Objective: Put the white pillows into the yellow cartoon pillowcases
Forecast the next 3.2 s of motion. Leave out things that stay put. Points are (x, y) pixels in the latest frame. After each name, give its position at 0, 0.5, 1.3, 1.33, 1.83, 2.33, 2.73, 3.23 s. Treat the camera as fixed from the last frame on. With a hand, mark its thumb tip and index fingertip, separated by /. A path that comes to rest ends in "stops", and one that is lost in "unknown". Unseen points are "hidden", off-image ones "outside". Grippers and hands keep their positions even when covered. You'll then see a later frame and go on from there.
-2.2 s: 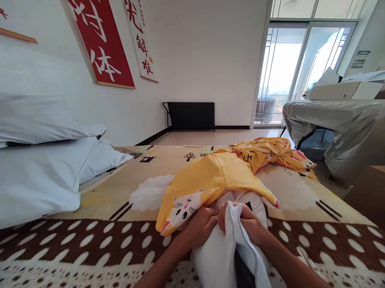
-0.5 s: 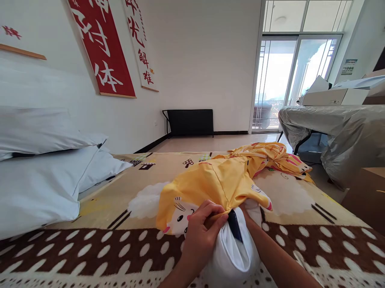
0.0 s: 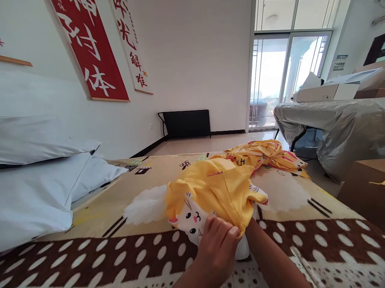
white pillow: hidden (208, 213) (248, 196) (250, 194) (230, 192) (201, 187) (221, 208) (239, 219)
yellow cartoon rabbit pillowcase: (214, 192) (204, 174) (199, 177) (199, 175) (221, 160) (218, 120) (193, 172) (203, 197)
left hand: (231, 233)/(238, 235) (186, 195)/(188, 199) (202, 217)/(210, 218) (196, 212)/(204, 213) (199, 207)/(204, 203) (118, 139)/(122, 146) (185, 183)/(190, 183) (176, 209)/(176, 201)

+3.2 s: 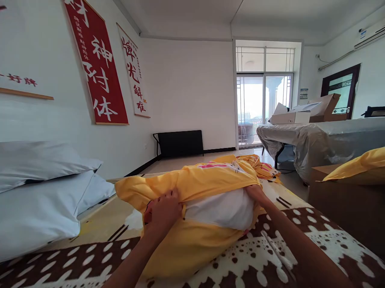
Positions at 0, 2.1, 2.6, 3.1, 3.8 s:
white pillow: (221, 210) (225, 230) (223, 240) hidden hidden
yellow cartoon rabbit pillowcase: (196, 196) (200, 183) (201, 209) (200, 215) (192, 223)
left hand: (177, 201)/(176, 196) (133, 155)/(127, 159) unknown
right hand: (245, 179)/(242, 176) (285, 149)/(284, 157) (263, 174)/(266, 177) (249, 181)/(253, 183) (282, 162)/(280, 171)

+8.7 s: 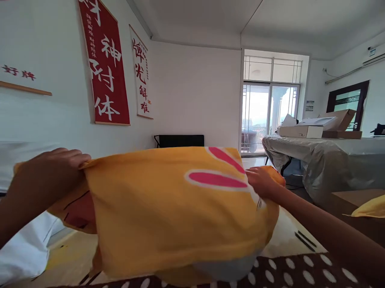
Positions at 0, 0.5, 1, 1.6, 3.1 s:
white pillow: (226, 269) (195, 275) (227, 190) (218, 210) (206, 186)
yellow cartoon rabbit pillowcase: (174, 208) (158, 212) (162, 182) (190, 190) (192, 151)
right hand: (254, 169)/(253, 170) (252, 172)/(257, 177) (256, 131)/(258, 134) (192, 126)/(186, 129) (233, 114)/(227, 112)

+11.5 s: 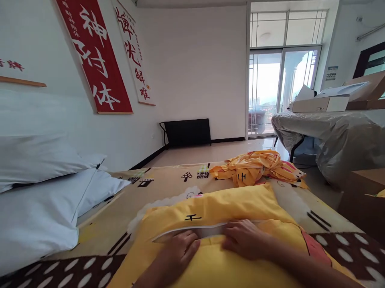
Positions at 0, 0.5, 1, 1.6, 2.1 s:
yellow cartoon rabbit pillowcase: (214, 248) (219, 254) (217, 256) (216, 263) (222, 266)
left hand: (200, 242)/(200, 253) (173, 233)/(168, 245) (160, 212)/(152, 221) (174, 250)/(169, 270) (201, 246)/(206, 247)
right hand: (224, 246)/(227, 247) (262, 220)/(273, 229) (268, 216)/(277, 218) (261, 249)/(266, 257) (252, 242)/(254, 249)

